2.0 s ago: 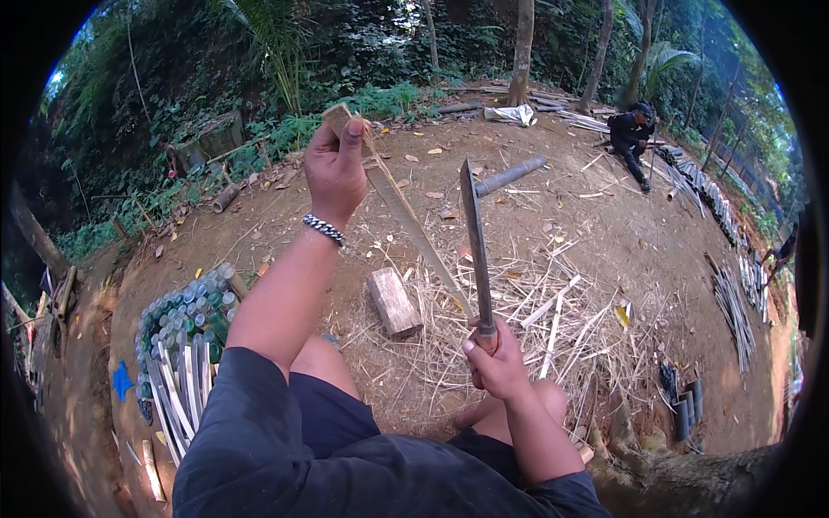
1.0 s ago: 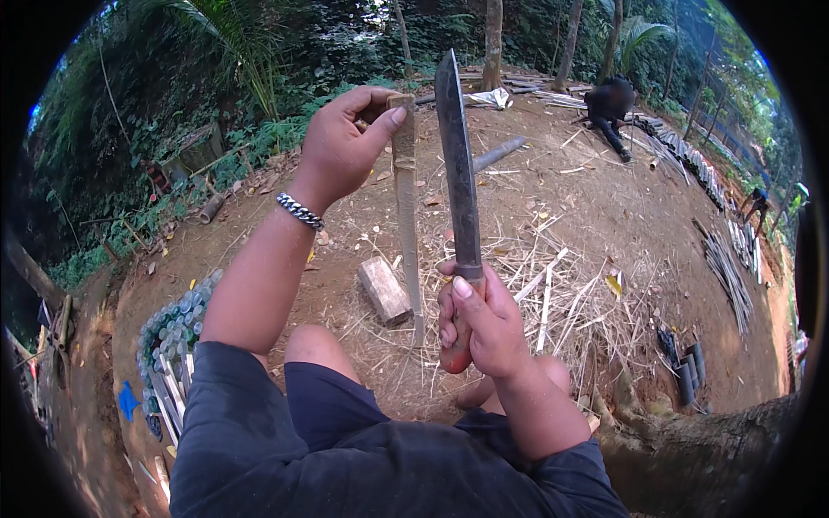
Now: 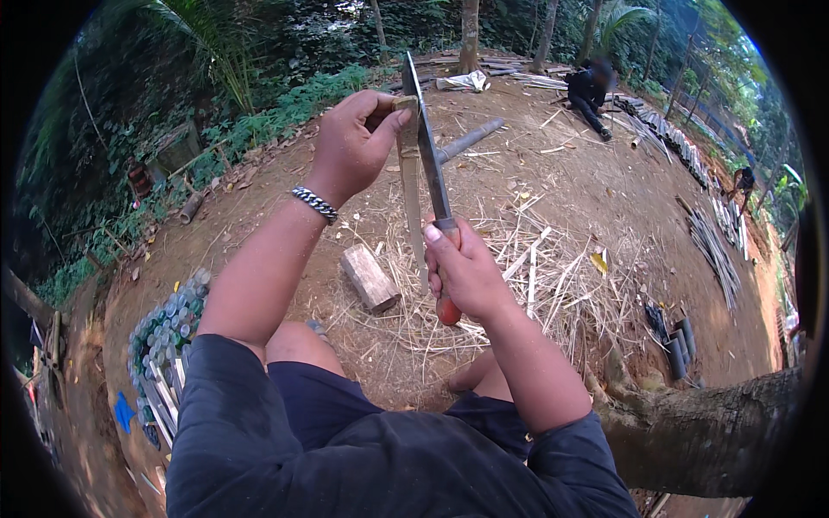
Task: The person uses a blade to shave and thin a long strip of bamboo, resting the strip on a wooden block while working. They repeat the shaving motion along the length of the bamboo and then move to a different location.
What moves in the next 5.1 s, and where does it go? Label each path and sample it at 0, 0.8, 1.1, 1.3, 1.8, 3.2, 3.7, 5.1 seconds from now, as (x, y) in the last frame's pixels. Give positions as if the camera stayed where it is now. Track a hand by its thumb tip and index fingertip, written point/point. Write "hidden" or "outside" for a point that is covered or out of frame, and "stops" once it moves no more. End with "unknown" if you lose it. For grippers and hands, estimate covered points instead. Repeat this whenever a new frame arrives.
long bamboo strip: (411, 197) (409, 211) (403, 208) (400, 208) (352, 216) (319, 246) (306, 253) (317, 224)
machete with reddish handle: (437, 192) (427, 221) (415, 229) (425, 272) (391, 277) (375, 285) (370, 286) (425, 306)
left hand: (408, 115)/(393, 111) (395, 147)/(386, 139) (378, 151)/(369, 144) (362, 154)/(356, 147) (272, 165)/(275, 156) (199, 209)/(205, 211) (188, 217)/(197, 223) (221, 138)/(226, 144)
right hand: (429, 226)/(430, 240) (423, 268)/(426, 279) (413, 277)/(417, 290) (411, 294)/(418, 305) (389, 304)/(400, 312) (382, 306)/(392, 311) (383, 308)/(392, 312) (437, 322)/(445, 331)

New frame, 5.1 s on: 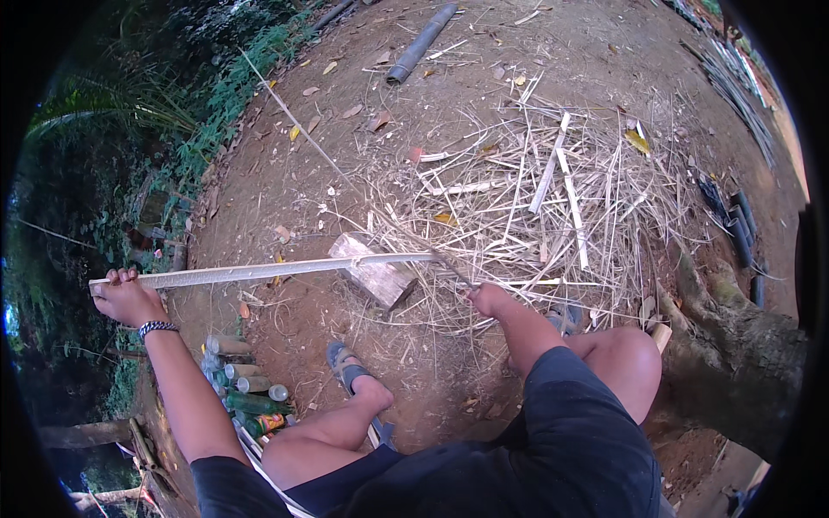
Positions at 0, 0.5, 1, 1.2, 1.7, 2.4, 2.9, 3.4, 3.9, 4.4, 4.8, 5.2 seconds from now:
long bamboo strip: (266, 271) (272, 292) (251, 353) (212, 362) (173, 408) (152, 440) (157, 421) (168, 386) (175, 446) (241, 451) (247, 455) (248, 446)
machete with reddish handle: (456, 272) (478, 280) (483, 292) (488, 287) (478, 289) (403, 302) (397, 322) (376, 326) (352, 345) (348, 336) (303, 356) (316, 340)
left hand: (99, 277)/(108, 275) (121, 356)/(126, 317) (159, 373)/(171, 366) (119, 396)/(131, 387) (95, 431)/(107, 418) unknown
right hand: (476, 291)/(490, 293) (478, 290)/(477, 305) (483, 304)/(477, 319) (485, 296)/(477, 311) (472, 305)/(469, 321) (403, 348)/(414, 339) (403, 362)/(410, 353) (379, 361)/(388, 356) (369, 387)/(380, 369) (361, 370)/(365, 358) (349, 364)/(353, 358) (343, 364)/(348, 358)

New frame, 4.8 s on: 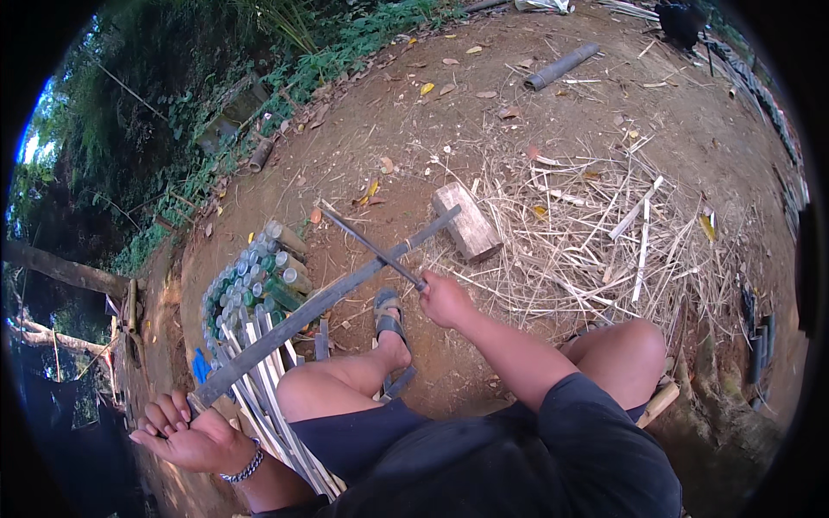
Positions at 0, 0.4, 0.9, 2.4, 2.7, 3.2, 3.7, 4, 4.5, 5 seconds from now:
long bamboo strip: (317, 306) (318, 301) (317, 301) (456, 276) (463, 273) (460, 282) (461, 276) (469, 266) (425, 264) (420, 230)
machete with reddish handle: (387, 259) (409, 248) (392, 259) (416, 291) (406, 310) (417, 310) (415, 318) (443, 294) (543, 249) (546, 258)
left hand: (130, 430)/(157, 427) (136, 422)/(163, 426) (141, 421)/(166, 422) (399, 334)/(404, 351) (411, 340)/(415, 352) (414, 346)/(416, 358) (410, 337)/(423, 344) (407, 331)/(421, 340) (361, 298)/(369, 316) (322, 235)/(342, 223)
right hand: (428, 282)/(432, 280) (424, 279)/(428, 278) (427, 289)/(431, 283) (456, 342)/(461, 333) (460, 348)/(465, 340) (473, 351)/(475, 341) (479, 347)/(483, 339) (483, 345)/(485, 337) (532, 299)/(540, 293) (535, 310)/(541, 304)

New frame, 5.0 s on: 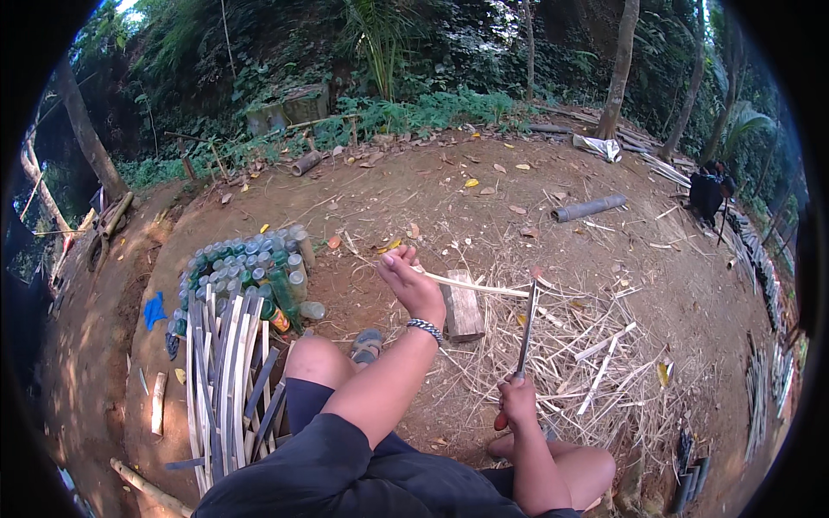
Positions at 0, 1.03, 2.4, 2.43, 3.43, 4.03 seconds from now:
long bamboo strip: (460, 284) (376, 243) (396, 313) (397, 318) (398, 326) (409, 305)
machete with reddish handle: (525, 347) (515, 362) (381, 307) (370, 305) (360, 315) (442, 315)
left hand: (391, 254)/(404, 253) (201, 135)/(252, 127) (181, 372)/(250, 318) (183, 379)/(251, 323) (191, 405)/(257, 339) (190, 348)/(241, 304)
right hand: (502, 385)/(508, 382) (494, 389)/(498, 390) (401, 376)/(407, 361) (397, 379)/(404, 362) (408, 380)/(412, 371) (451, 343)/(454, 343)

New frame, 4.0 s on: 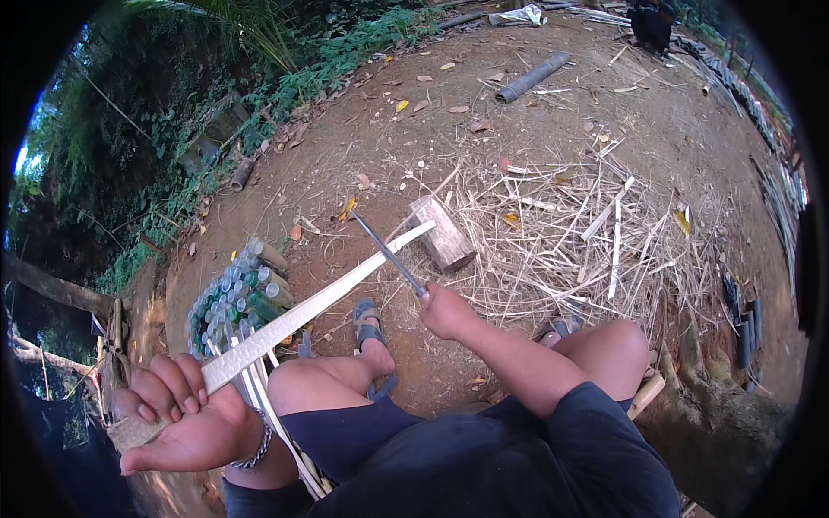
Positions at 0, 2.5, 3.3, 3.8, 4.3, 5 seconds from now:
long bamboo strip: (295, 319) hidden (320, 252) (336, 248) (317, 252) (286, 259)
machete with reddish handle: (402, 268) (455, 247) (338, 253) (419, 247) (446, 248) (357, 244)
right hand: (425, 294)/(429, 291) (455, 268)/(458, 269) (393, 295)/(392, 282) (434, 277)/(438, 274) (453, 271)/(456, 274) (391, 293)/(392, 282)

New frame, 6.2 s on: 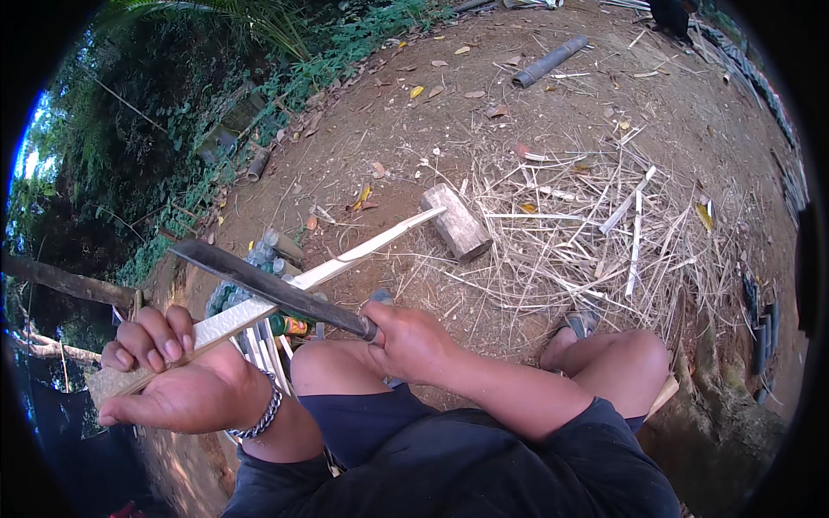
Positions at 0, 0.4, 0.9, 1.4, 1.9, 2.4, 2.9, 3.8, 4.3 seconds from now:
long bamboo strip: (288, 290) (286, 275) (298, 258) (306, 258) (311, 250) (313, 242) (306, 245) (301, 258) (309, 257)
machete with reddish handle: (295, 300) (322, 275) (463, 236) (381, 236) (393, 235) (459, 238) (459, 241) (438, 232) (413, 237)
left hand: (100, 424)/(125, 351) (89, 398)/(118, 336) (85, 377)/(114, 328) (64, 350)/(102, 318) (56, 322)/(96, 298) (80, 276)/(92, 282) (63, 309)/(97, 293) (85, 363)/(118, 324) (81, 357)/(115, 322)
right hand: (388, 325)/(390, 310) (406, 297)/(409, 288) (460, 270)/(464, 267) (415, 273)/(418, 264) (428, 264)/(432, 263) (458, 262)/(462, 261) (458, 264)/(462, 264) (450, 260)/(453, 257) (443, 267)/(446, 265)

